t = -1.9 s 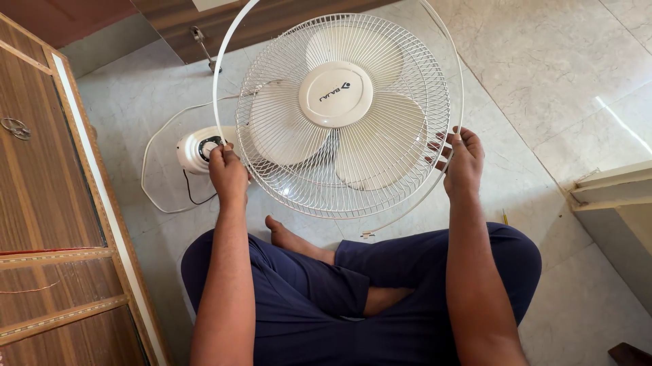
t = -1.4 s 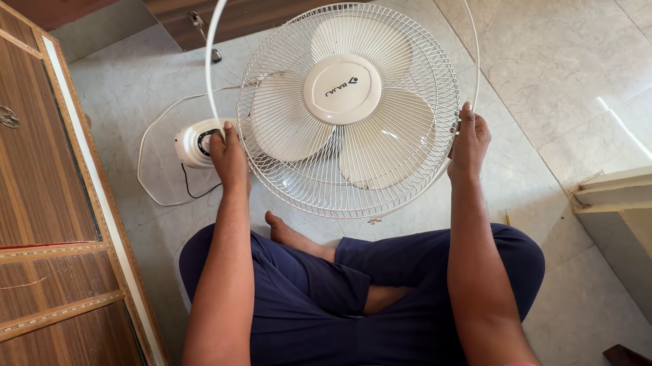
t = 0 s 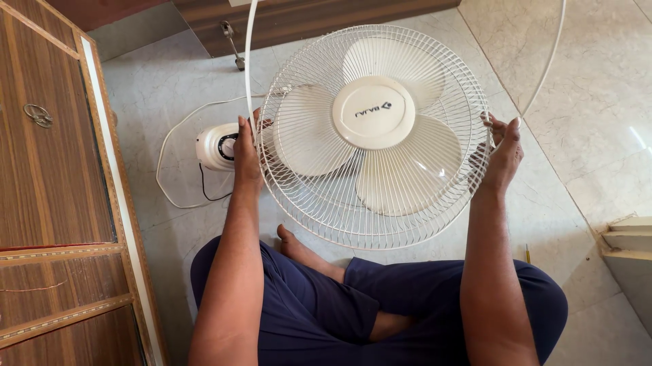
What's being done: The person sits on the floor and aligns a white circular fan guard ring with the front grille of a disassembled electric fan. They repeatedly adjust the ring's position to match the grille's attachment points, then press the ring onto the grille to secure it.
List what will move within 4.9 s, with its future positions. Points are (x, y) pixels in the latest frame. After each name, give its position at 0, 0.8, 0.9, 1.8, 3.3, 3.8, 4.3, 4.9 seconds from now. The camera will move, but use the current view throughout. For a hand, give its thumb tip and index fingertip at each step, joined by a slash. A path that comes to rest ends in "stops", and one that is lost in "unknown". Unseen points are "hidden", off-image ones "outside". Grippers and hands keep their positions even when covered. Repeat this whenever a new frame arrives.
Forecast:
white plastic fan guard ring: (248, 46) (242, 38) (245, 38) (262, 37) (259, 44) (255, 47) (254, 40) (255, 39)
white wire front grille with Bajaj badge: (373, 112) (374, 101) (372, 100) (375, 98) (374, 103) stops
left hand: (239, 118)/(263, 109) (233, 95)/(259, 101) (236, 96)/(263, 106) (253, 87)/(266, 107) (259, 103)/(272, 102) (252, 100)/(266, 106) (252, 91)/(263, 103) (248, 91)/(266, 103)
right hand: (521, 122)/(487, 122) (535, 99)/(502, 112) (532, 96)/(498, 112) (532, 97)/(495, 115) (528, 99)/(498, 117) (535, 95)/(504, 116) (528, 97)/(500, 127) (521, 101)/(496, 125)

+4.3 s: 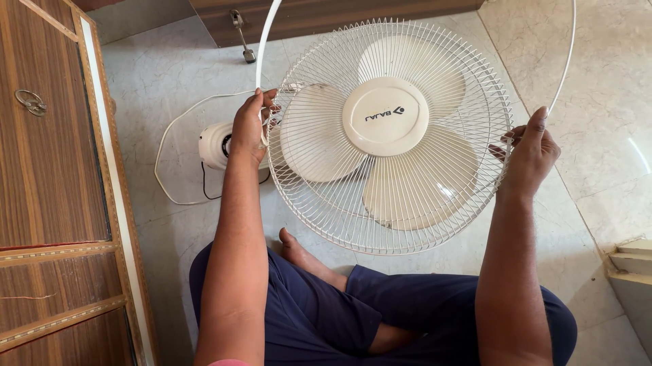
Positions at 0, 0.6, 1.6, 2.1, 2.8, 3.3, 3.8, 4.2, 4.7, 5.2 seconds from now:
right hand: (547, 113)/(514, 141) (539, 116)/(510, 139) (520, 120)/(508, 135) (523, 120)/(516, 130) (511, 125)/(508, 129) (512, 122)/(510, 128) (513, 121)/(511, 130) (521, 122)/(516, 131) (533, 127)/(523, 134) (515, 134)/(512, 137)

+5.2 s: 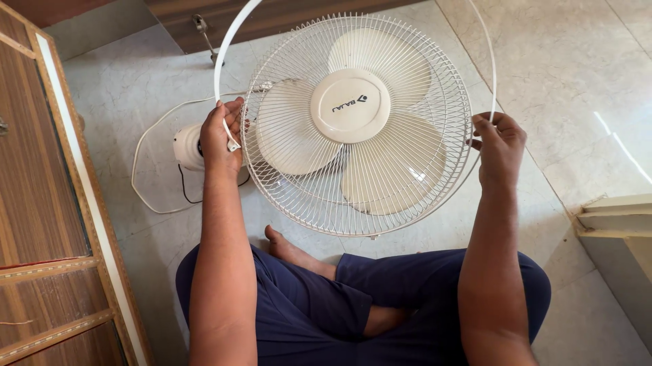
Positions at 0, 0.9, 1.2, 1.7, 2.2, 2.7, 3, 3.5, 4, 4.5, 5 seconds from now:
white plastic fan guard ring: (226, 41) (194, 48) (191, 49) (203, 52) (203, 53) (213, 54) (216, 49) (227, 47) (230, 52) (237, 59) (236, 59)
left hand: (218, 104)/(236, 102) (215, 106)/(231, 110) (214, 105)/(229, 109) (224, 103)/(239, 111) (226, 101)/(239, 112) (229, 101)/(242, 112) (227, 103)/(241, 111) (231, 104)/(244, 105) (228, 108)/(240, 104) (229, 115)/(240, 110) (228, 115)/(240, 111)
right hand: (478, 116)/(476, 119) (463, 133)/(461, 131) (468, 129)/(468, 130) (469, 127)/(471, 128) (475, 129)/(475, 129) (479, 129)/(477, 128) (508, 115)/(494, 118) (513, 143)/(499, 138) (503, 175)/(489, 168) (497, 183)/(485, 176) (477, 190)/(466, 187)

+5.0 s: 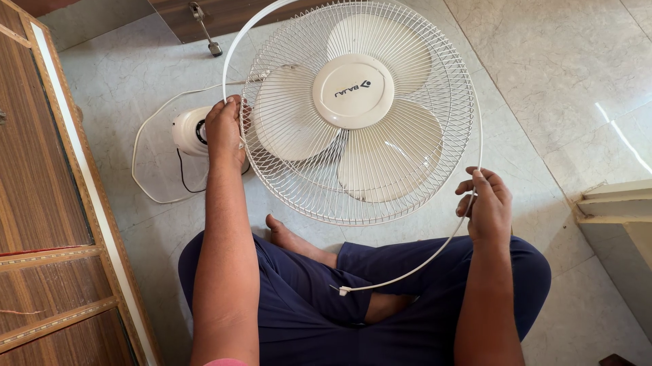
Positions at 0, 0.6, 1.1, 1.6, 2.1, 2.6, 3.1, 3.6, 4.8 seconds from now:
white plastic fan guard ring: (235, 43) (236, 47) (234, 48) (236, 47) (237, 47) (240, 48) (238, 49) (232, 56) (235, 47)
white wire front grille with Bajaj badge: (352, 91) (353, 89) (355, 88) (355, 88) (355, 88) (355, 89) (355, 87) (356, 89) (399, 73)
right hand: (479, 173)/(468, 170) (465, 186)/(452, 180) (437, 211)/(439, 196) (436, 213)/(436, 198) (436, 213)/(436, 199) (440, 215)/(438, 202) (420, 217)/(414, 207) (378, 238)/(373, 234) (482, 139)/(477, 137)

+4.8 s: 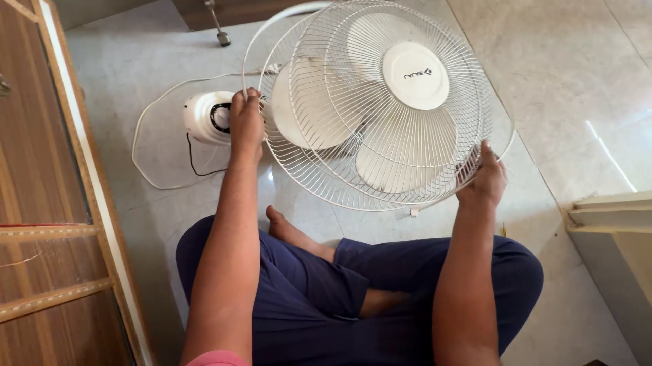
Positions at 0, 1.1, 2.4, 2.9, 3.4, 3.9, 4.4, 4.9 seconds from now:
white plastic fan guard ring: (255, 38) (224, 26) (246, 8) (223, 4) outside outside (233, 1) outside
white wire front grille with Bajaj badge: (415, 76) (378, 85) (376, 93) (370, 89) (369, 82) (373, 93) stops
white table fan body with blades and rear grille: (344, 108) (335, 114) (334, 106) (329, 101) (330, 110) (335, 103) stops
left hand: (252, 91)/(260, 93) (258, 102)/(256, 99) (257, 89)/(256, 93) (248, 85)/(248, 85) (253, 77)/(249, 79) (261, 84)/(258, 89) (261, 78)/(258, 80) (265, 81)/(252, 76)
right hand: (489, 146)/(483, 144) (462, 134)/(468, 140) (496, 87)/(493, 95) (487, 79)/(492, 93) (479, 73)/(483, 89) (481, 83)/(485, 98) stops

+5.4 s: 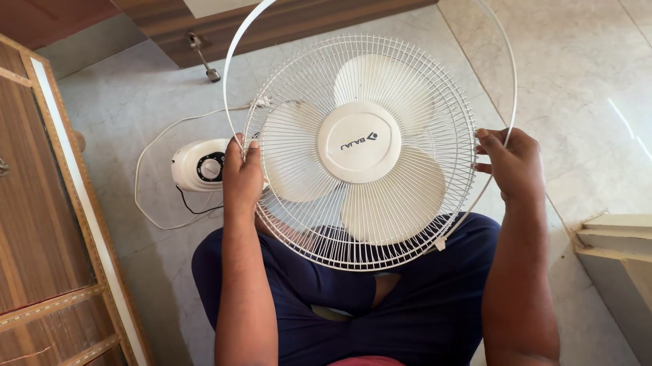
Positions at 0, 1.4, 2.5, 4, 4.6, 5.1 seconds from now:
white plastic fan guard ring: (228, 61) (227, 76) (227, 74) (232, 83) (234, 67) (243, 62)
white wire front grille with Bajaj badge: (359, 142) (362, 138) (362, 156) (365, 164) (364, 160) (360, 157)
white table fan body with blades and rear grille: (322, 155) (323, 153) (323, 164) (326, 170) (324, 168) (322, 174)
left hand: (253, 144)/(242, 134) (244, 147)/(251, 141) (243, 154)/(250, 146) (253, 150)/(256, 154) (248, 133)/(256, 133) (248, 131)/(255, 138)
right hand: (481, 132)/(482, 138) (460, 134)/(467, 138) (464, 147)/(472, 142) (476, 162)/(483, 156) (477, 158)/(484, 166) (475, 146)/(486, 162)

